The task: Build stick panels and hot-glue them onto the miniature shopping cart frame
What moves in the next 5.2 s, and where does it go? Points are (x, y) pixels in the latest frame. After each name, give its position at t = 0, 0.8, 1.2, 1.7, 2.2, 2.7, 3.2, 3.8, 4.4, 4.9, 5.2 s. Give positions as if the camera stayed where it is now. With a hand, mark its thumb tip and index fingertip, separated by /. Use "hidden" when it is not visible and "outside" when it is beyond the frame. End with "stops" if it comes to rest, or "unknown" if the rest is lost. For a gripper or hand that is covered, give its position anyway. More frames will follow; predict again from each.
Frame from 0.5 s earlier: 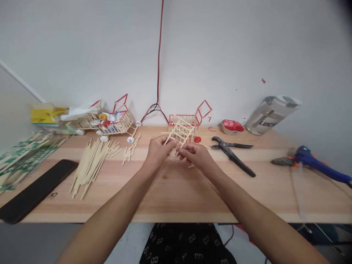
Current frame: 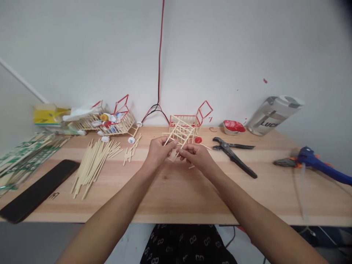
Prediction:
unpainted stick cart frame: (180, 136) (179, 136) (179, 136) (179, 136) (184, 133) (186, 132) (176, 141) (178, 145) (183, 140) (181, 140) (179, 141)
left hand: (179, 141)/(175, 147) (180, 142)/(177, 145) (179, 141)/(177, 146) (179, 141)/(177, 147) (172, 133)/(171, 134) (175, 136)/(175, 139) (163, 139)/(163, 143) (168, 140)/(169, 142) (178, 141)/(181, 140) (178, 142)/(178, 144) (178, 142)/(177, 144)
right hand: (178, 150)/(181, 156) (178, 149)/(182, 155) (178, 150)/(181, 156) (177, 150)/(180, 156) (185, 144)/(185, 150) (186, 145)/(186, 150) (198, 139)/(191, 139) (188, 151)/(190, 156) (190, 144)/(191, 150) (187, 146)/(189, 151) (186, 147)/(188, 152)

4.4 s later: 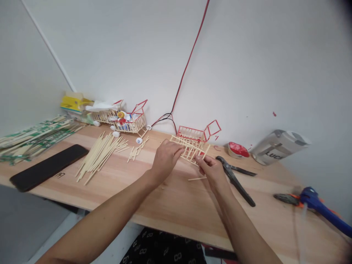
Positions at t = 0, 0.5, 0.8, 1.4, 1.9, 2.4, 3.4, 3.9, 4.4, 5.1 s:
left hand: (185, 150)/(187, 150) (185, 151)/(184, 153) (184, 152)/(183, 153) (182, 152)/(180, 155) (182, 152)/(180, 157) (182, 153)/(179, 157) (182, 151)/(182, 153) (182, 152)/(183, 152) (183, 153)/(182, 155) (182, 153)/(180, 158)

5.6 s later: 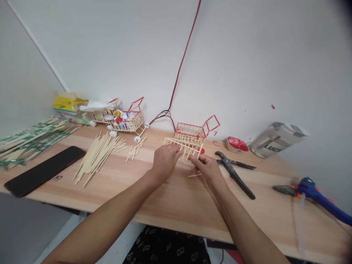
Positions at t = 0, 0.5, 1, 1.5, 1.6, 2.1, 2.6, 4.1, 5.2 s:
left hand: (182, 152)/(180, 154) (182, 152)/(181, 154) (171, 135)/(174, 133) (172, 143)/(175, 142) (172, 145)/(175, 144) (170, 146)/(171, 142) (165, 146)/(167, 141) (133, 158)/(130, 158) (187, 166)/(183, 169)
right hand: (190, 156)/(190, 162) (191, 156)/(190, 162) (195, 154)/(195, 160) (195, 158)/(197, 164) (195, 158)/(198, 164) (197, 154)/(198, 157) (195, 153)/(195, 155) (220, 147)/(213, 147) (189, 163)/(186, 164)

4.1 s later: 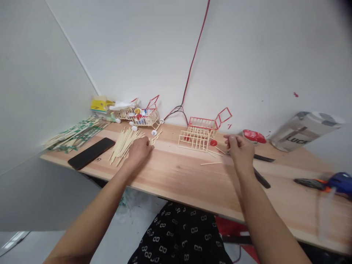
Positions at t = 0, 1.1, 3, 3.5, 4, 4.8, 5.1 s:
blue hot glue gun: (342, 185) (342, 185) hidden hidden hidden (221, 139) (221, 140)
short wooden stick: hidden (199, 148) (183, 130) (180, 128) (185, 130) (191, 134) (191, 134)
left hand: (151, 147)/(149, 147) (199, 152)/(195, 155) (185, 131)/(187, 130) (183, 129)/(184, 127) (186, 132)/(188, 130) (190, 136)/(192, 135) (192, 136)/(193, 135)
right hand: (232, 136)/(225, 137) (201, 150)/(198, 151) unknown

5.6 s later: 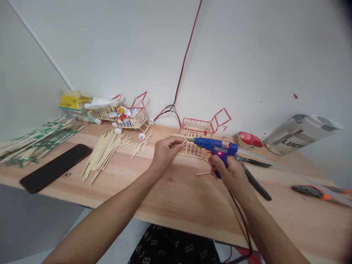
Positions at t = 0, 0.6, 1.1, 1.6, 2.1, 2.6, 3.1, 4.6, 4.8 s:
blue hot glue gun: (219, 149) (219, 149) (220, 149) (220, 149) (220, 150) (220, 149) (220, 150) (314, 174) (350, 191)
short wooden stick: (184, 142) (184, 142) (185, 141) (185, 142) (185, 142) (185, 142) (186, 144) (175, 134) (179, 137)
left hand: (186, 145)/(187, 143) (185, 144)/(186, 143) (184, 144)/(187, 143) (185, 144)/(188, 144) (185, 144)/(187, 143) (184, 144)/(188, 143) (185, 145)/(189, 144) (178, 136)/(176, 134) (182, 140)/(180, 138)
right hand: (212, 155)/(212, 165) (212, 156)/(213, 167) (213, 156)/(215, 166) (213, 156)/(214, 166) (213, 156)/(214, 167) (213, 156)/(214, 166) (212, 156)/(214, 168) (301, 179)/(308, 180) (334, 190)/outside

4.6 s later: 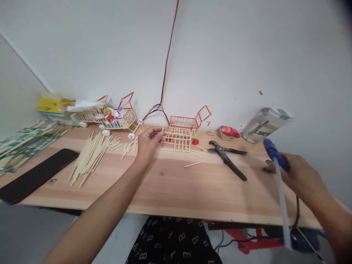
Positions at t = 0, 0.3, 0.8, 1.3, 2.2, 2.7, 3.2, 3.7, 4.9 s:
blue hot glue gun: (276, 155) (301, 166) hidden hidden (292, 165) stops
unpainted stick cart frame: (177, 142) (177, 142) (177, 142) (177, 142) (177, 142) (178, 142) (178, 143) (184, 140) (184, 140)
short wooden stick: (163, 131) (167, 133) (170, 137) (174, 140) (174, 138) (175, 139) (176, 139) (176, 140) (179, 141)
left hand: (165, 132)/(164, 131) (169, 135)/(168, 134) (172, 139)/(171, 138) (177, 142)/(175, 141) (174, 140)/(174, 137) (169, 139)/(170, 141) (169, 141)/(170, 143) (176, 141)/(175, 142) (178, 144)/(178, 145)
right hand: (268, 160)/(273, 161) (292, 167)/(305, 173) unknown

